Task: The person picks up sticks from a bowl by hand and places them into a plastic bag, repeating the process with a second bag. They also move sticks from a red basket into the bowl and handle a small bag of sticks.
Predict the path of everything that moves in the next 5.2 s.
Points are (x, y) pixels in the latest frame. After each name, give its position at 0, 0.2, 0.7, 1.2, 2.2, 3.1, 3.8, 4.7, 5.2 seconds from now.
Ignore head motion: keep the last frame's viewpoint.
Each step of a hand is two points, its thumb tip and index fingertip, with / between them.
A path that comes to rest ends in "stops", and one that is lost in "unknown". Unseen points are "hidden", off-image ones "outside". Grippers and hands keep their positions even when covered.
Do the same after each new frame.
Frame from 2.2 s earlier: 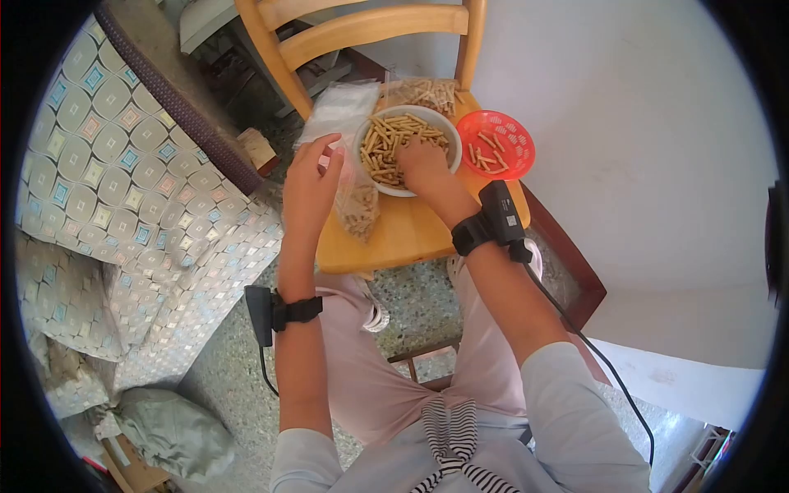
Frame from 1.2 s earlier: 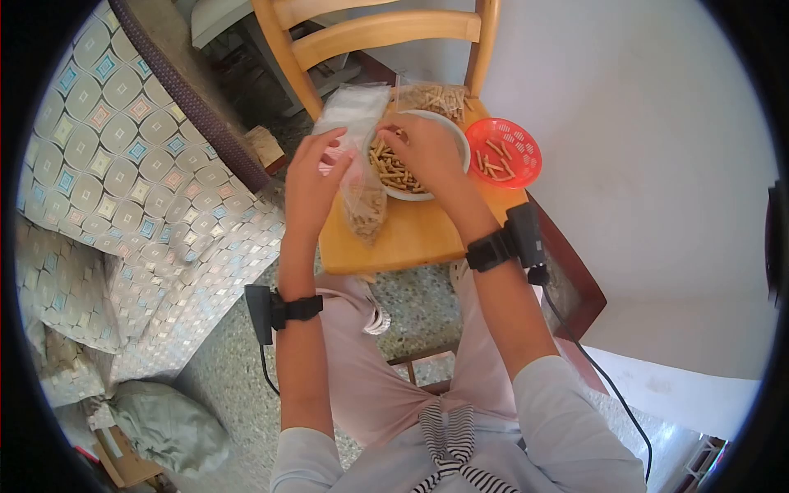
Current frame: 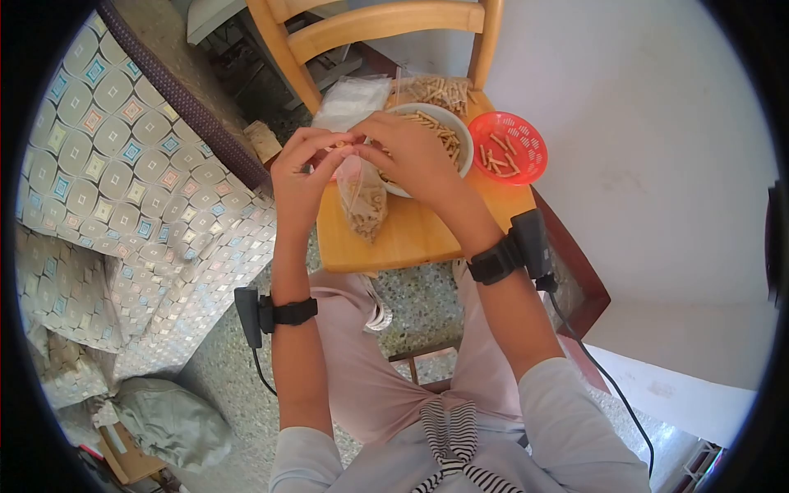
small tan stick: hidden hidden hidden (398, 147) (342, 140) (337, 137) (353, 141) stops
left hand: (344, 150)/(346, 132) (344, 150)/(346, 137) (351, 171)/(354, 159) (356, 149)/(356, 140) (361, 152)/(364, 133) (353, 148)/(352, 133) (350, 153)/(350, 138) (358, 154)/(354, 144) (357, 150)/(348, 143)
right hand: (356, 150)/(356, 139) (363, 152)/(359, 144) (406, 166)/(404, 162) (400, 152)/(401, 147) (353, 152)/(346, 133) (345, 146)/(347, 139) (368, 147)/(370, 138) (362, 149)/(364, 137) (370, 141)/(373, 127)

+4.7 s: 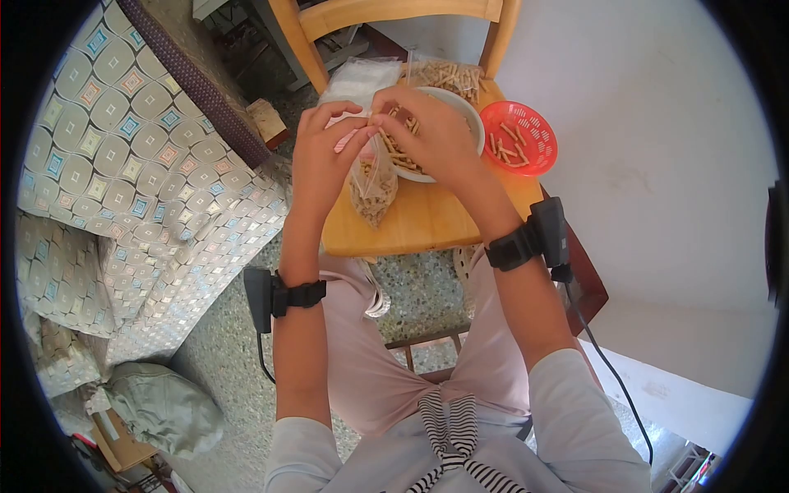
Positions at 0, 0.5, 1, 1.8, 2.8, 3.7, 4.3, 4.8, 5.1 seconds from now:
small tan stick: hidden hidden hidden (415, 123) (349, 126) hidden hidden hidden hidden
left hand: (369, 134)/(365, 123) (369, 129)/(360, 122) (358, 128)/(355, 120) (363, 136)/(358, 117) (343, 134)/(346, 120) (360, 147)/(362, 137) (339, 138)/(348, 120) (344, 138)/(343, 119) (350, 130)/(349, 117)
right hand: (376, 128)/(378, 115) (385, 121)/(388, 106) (371, 134)/(374, 120) (419, 132)/(419, 130) (363, 141)/(363, 129) (383, 126)/(386, 110) (377, 138)/(365, 115) (417, 139)/(410, 123) (422, 164)/(413, 148)

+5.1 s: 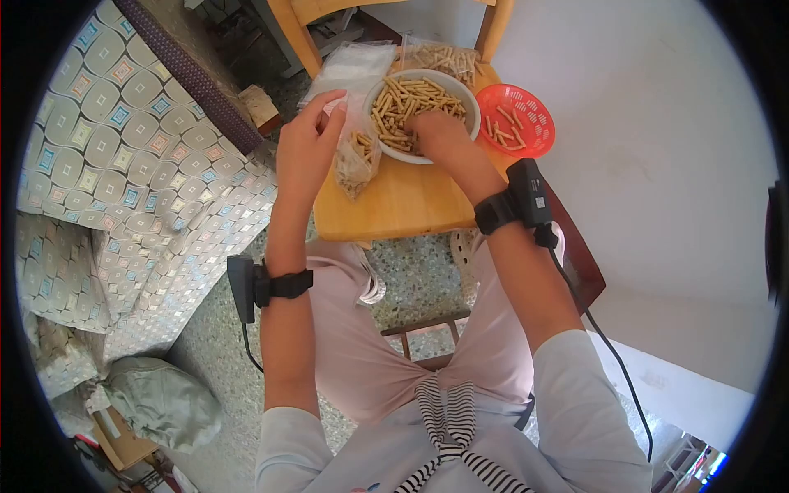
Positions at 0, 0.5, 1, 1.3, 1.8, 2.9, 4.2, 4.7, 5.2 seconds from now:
small tan stick: hidden hidden hidden hidden (385, 114) (367, 92) hidden hidden hidden
left hand: (342, 112)/(342, 99) (343, 113)/(342, 97) (349, 114)/(349, 99) (356, 113)/(355, 97) (351, 109)/(347, 91) (352, 104)/(349, 93) (350, 106)/(348, 100) (373, 137)/(374, 128) (360, 115)/(361, 97)
right hand: (417, 147)/(408, 131) (395, 135)/(403, 129) (390, 143)/(393, 132) (390, 143)/(393, 136) (388, 125)/(386, 115) (379, 99)/(390, 87) (386, 109)/(384, 92) (405, 146)/(403, 134) (389, 99)/(391, 94)

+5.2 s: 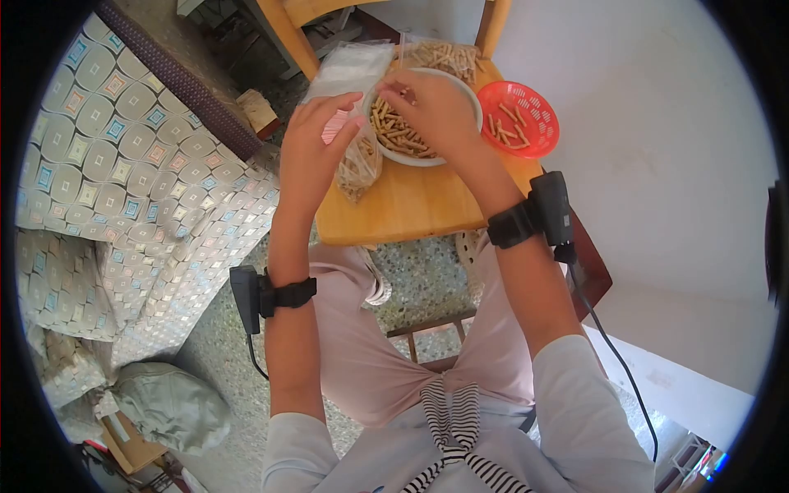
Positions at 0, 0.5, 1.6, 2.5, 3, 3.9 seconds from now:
small tan stick: (381, 91) (362, 103) (358, 99) hidden hidden hidden
left hand: (357, 119)/(358, 101) (359, 113)/(361, 93) (355, 109)/(349, 94) (353, 139)/(349, 126) (346, 128)/(347, 120) (363, 119)/(354, 105)
right hand: (387, 101)/(389, 96) (369, 103)/(367, 91) (367, 112)/(369, 103) (408, 139)/(401, 130) (411, 144)/(396, 132) (360, 119)/(355, 108)

